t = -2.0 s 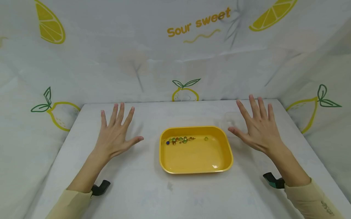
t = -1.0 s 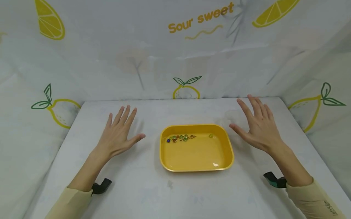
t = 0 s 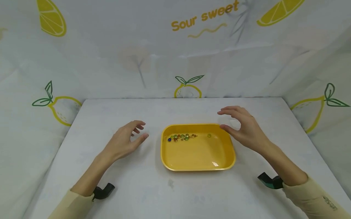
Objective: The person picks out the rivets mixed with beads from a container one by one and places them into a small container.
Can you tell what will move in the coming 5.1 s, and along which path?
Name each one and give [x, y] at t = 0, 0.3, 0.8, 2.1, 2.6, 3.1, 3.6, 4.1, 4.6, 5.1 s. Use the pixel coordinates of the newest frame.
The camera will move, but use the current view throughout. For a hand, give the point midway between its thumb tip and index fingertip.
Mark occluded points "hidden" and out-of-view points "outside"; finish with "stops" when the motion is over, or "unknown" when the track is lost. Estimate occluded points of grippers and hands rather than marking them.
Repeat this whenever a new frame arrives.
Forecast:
left hand: [150, 131] [152, 138] [156, 146] [166, 151] stops
right hand: [224, 121] [216, 124] [206, 129] [193, 136] [188, 138] [186, 140] [186, 142] [187, 142] [186, 146] [186, 147]

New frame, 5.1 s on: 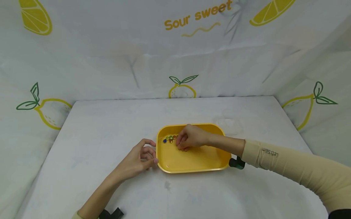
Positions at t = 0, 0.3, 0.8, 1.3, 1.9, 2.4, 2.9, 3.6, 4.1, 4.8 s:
small metal rivet: [178, 146] [178, 145] [178, 142] [179, 136] [189, 124] [210, 114] [230, 107] [234, 109] [231, 112] [230, 114]
right hand: [182, 148] [182, 146] [183, 142] [184, 137] [196, 127] [216, 116] [237, 109] [242, 110] [238, 113] [236, 114]

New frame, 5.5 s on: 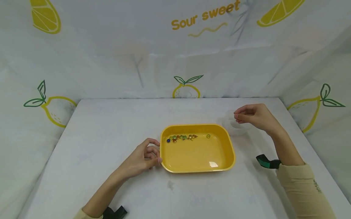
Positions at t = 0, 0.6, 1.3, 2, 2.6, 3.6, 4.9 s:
right hand: [240, 115] [238, 114] [228, 116] [205, 127] [195, 135] [192, 139] [194, 144]

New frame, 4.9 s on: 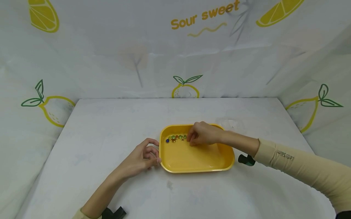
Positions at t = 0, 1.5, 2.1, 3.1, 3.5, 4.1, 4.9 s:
small metal rivet: hidden [185, 145] [184, 139] [187, 127] [195, 123] [215, 113] [231, 109]
right hand: [193, 144] [190, 147] [189, 140] [194, 130] [202, 127] [221, 116] [238, 111]

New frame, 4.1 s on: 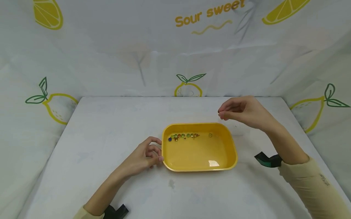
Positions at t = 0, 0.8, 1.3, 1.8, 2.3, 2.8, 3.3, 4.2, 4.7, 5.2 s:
small metal rivet: [218, 112] [235, 108] [236, 110] [238, 112] hidden hidden hidden hidden hidden hidden
right hand: [225, 115] [242, 111] [244, 112] [246, 113] [246, 113] [246, 114] [245, 113] [234, 114] [225, 116] [215, 118]

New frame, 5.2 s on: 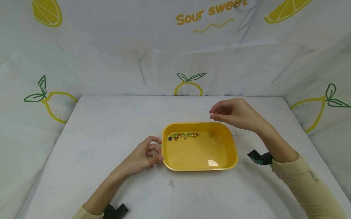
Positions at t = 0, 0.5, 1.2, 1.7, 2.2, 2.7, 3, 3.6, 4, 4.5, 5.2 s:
right hand: [216, 118] [203, 123] [189, 131] [187, 135] [188, 138] [188, 141] [189, 141] [190, 140] [190, 140] [190, 143] [191, 143]

